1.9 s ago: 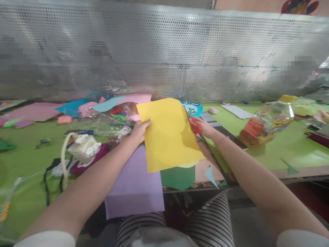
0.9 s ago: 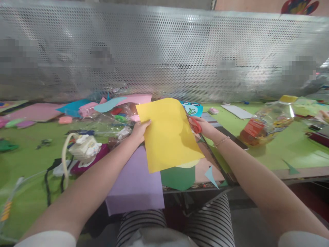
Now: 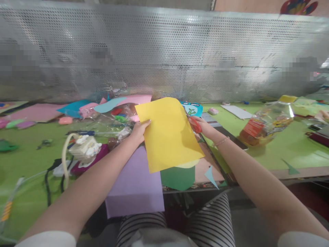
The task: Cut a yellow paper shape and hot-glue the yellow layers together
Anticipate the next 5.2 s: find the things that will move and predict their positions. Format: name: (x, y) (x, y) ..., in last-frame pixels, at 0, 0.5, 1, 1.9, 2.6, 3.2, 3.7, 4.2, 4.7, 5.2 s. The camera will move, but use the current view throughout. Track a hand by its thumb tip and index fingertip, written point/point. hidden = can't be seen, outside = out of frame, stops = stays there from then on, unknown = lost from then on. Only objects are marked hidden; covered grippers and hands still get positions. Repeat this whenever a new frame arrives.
bright yellow paper sheet: (168, 134) (169, 135) (169, 134) (167, 140) (162, 152) stops
left hand: (152, 122)/(152, 119) (153, 122)/(152, 119) (153, 122)/(152, 119) (156, 125)/(154, 123) (158, 129)/(157, 128) stops
right hand: (188, 119)/(190, 124) (187, 120)/(188, 122) (187, 120)/(188, 121) (189, 120)/(192, 124) (194, 127)/(189, 125) (193, 130)/(188, 125) (194, 128)/(189, 126) stops

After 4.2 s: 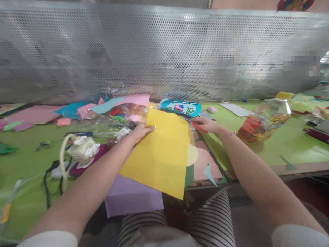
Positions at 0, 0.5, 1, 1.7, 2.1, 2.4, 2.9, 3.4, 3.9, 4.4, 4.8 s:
bright yellow paper sheet: (161, 151) (160, 152) (160, 152) (162, 149) (161, 149) (162, 145) (166, 140) (166, 141) (166, 140) stops
right hand: (192, 126)/(188, 123) (192, 126)/(187, 123) (192, 125)/(188, 123) (191, 125)/(186, 122) (191, 125)/(188, 122) (191, 121)/(191, 121) (187, 120)/(190, 123) (187, 120)/(189, 123) (188, 120)/(189, 122) (192, 122)/(190, 123) (193, 123)/(191, 123)

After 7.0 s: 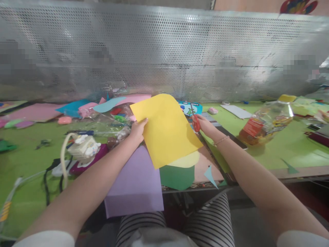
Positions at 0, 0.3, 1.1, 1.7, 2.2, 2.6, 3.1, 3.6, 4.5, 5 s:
bright yellow paper sheet: (166, 130) (165, 127) (163, 148) (163, 149) (163, 149) (163, 150) (163, 160) (165, 152) (167, 136) (168, 136)
left hand: (149, 119)/(148, 117) (148, 118)/(146, 116) (157, 128)/(157, 125) (158, 128)/(157, 126) (158, 128)/(157, 126) (158, 128)/(157, 126) (161, 133)/(160, 131) (158, 127)/(159, 126) (152, 122)/(151, 119) (152, 121)/(151, 120)
right hand: (190, 117)/(192, 119) (187, 123)/(190, 119) (195, 125)/(191, 121) (195, 126)/(189, 120) (196, 125)/(190, 120) (195, 124)/(190, 120) (190, 123)/(189, 117) (190, 123)/(190, 116) (187, 122)/(188, 126) (186, 121)/(190, 126)

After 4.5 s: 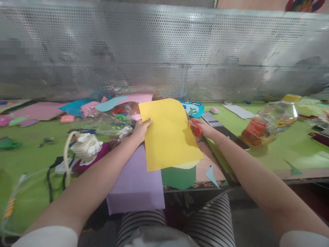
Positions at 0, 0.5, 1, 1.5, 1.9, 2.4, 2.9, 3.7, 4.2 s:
bright yellow paper sheet: (169, 135) (169, 135) (169, 135) (169, 135) (168, 134) (165, 126) (165, 128) (172, 136) (169, 118)
red-handled scissors: (194, 125) (194, 125) (194, 124) (194, 123) (198, 120) (195, 121) (196, 122) (196, 121) (207, 116)
left hand: (154, 121)/(152, 119) (154, 121)/(153, 119) (154, 121)/(153, 119) (154, 121)/(152, 119) (153, 120)/(152, 118) (147, 118)/(146, 115) (146, 120)/(144, 116) (153, 124)/(153, 120) (156, 124)/(159, 124)
right hand: (189, 122)/(189, 126) (188, 120)/(191, 126) (188, 120)/(189, 124) (189, 117)/(192, 123) (190, 117)/(194, 116) (189, 119)/(189, 121) (189, 123)/(189, 120) (190, 124)/(188, 119) (204, 113)/(198, 113)

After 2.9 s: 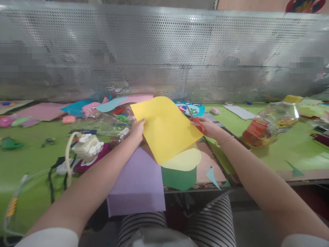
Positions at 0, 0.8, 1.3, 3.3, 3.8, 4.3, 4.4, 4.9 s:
bright yellow paper sheet: (166, 128) (172, 137) (170, 118) (176, 128) (177, 135) (174, 140) (172, 140) (176, 151)
red-handled scissors: (196, 123) (197, 122) (207, 116) (206, 112) (199, 121) (196, 125) stops
left hand: (146, 120)/(145, 117) (153, 125)/(153, 121) (156, 125)/(160, 125) unknown
right hand: (190, 124)/(189, 121) (191, 125)/(188, 120) (204, 113)/(199, 113) (201, 109)/(200, 109) (194, 118)/(195, 116) (192, 125)/(193, 121) (192, 125)/(193, 121) (190, 124)/(192, 116)

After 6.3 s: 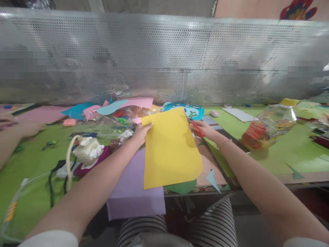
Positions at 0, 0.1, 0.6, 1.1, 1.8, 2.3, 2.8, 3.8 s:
bright yellow paper sheet: (170, 148) (170, 148) (170, 148) (170, 148) (169, 148) (168, 149) (167, 151) (164, 160)
right hand: (189, 125)/(191, 129) (189, 124)/(192, 129) (190, 124)/(192, 130) (189, 124)/(192, 130) (190, 124)/(193, 129) (190, 124)/(193, 128) (190, 125)/(194, 130) (193, 133)/(193, 132)

